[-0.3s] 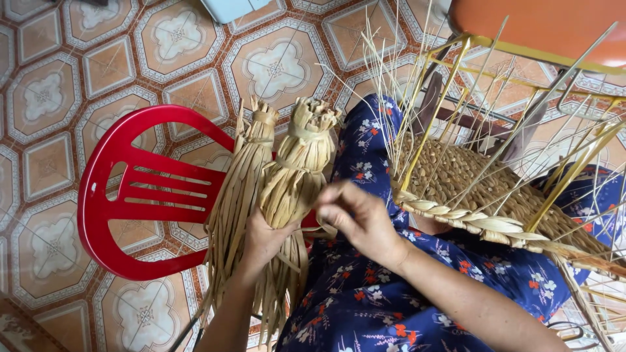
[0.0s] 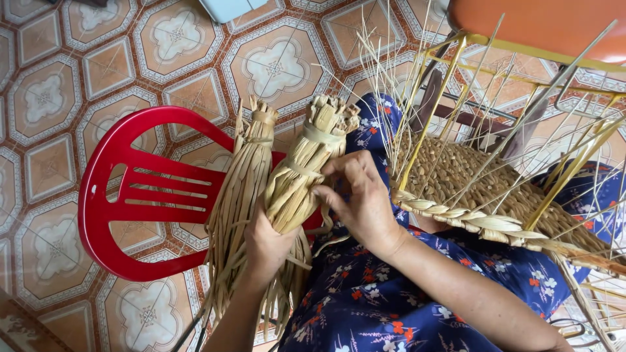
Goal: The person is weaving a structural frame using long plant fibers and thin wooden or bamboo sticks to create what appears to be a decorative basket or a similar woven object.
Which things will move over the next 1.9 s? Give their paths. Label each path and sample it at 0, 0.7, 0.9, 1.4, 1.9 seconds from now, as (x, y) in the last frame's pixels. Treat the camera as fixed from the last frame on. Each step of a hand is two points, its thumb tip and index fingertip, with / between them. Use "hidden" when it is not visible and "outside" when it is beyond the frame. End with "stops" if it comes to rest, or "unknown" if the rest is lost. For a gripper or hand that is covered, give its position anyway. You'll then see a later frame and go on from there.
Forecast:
thick tied bundle of dried plant fibers: (293, 194) (317, 179) (313, 186) (297, 198) (278, 202)
left hand: (303, 211)/(276, 190) (325, 212)/(297, 180) (319, 216)/(293, 185) (311, 229)/(300, 202) (295, 236)/(292, 213)
right hand: (314, 192)/(329, 172) (355, 140)/(363, 130) (346, 151)/(353, 136) (325, 175)/(321, 172) (302, 197)/(308, 167)

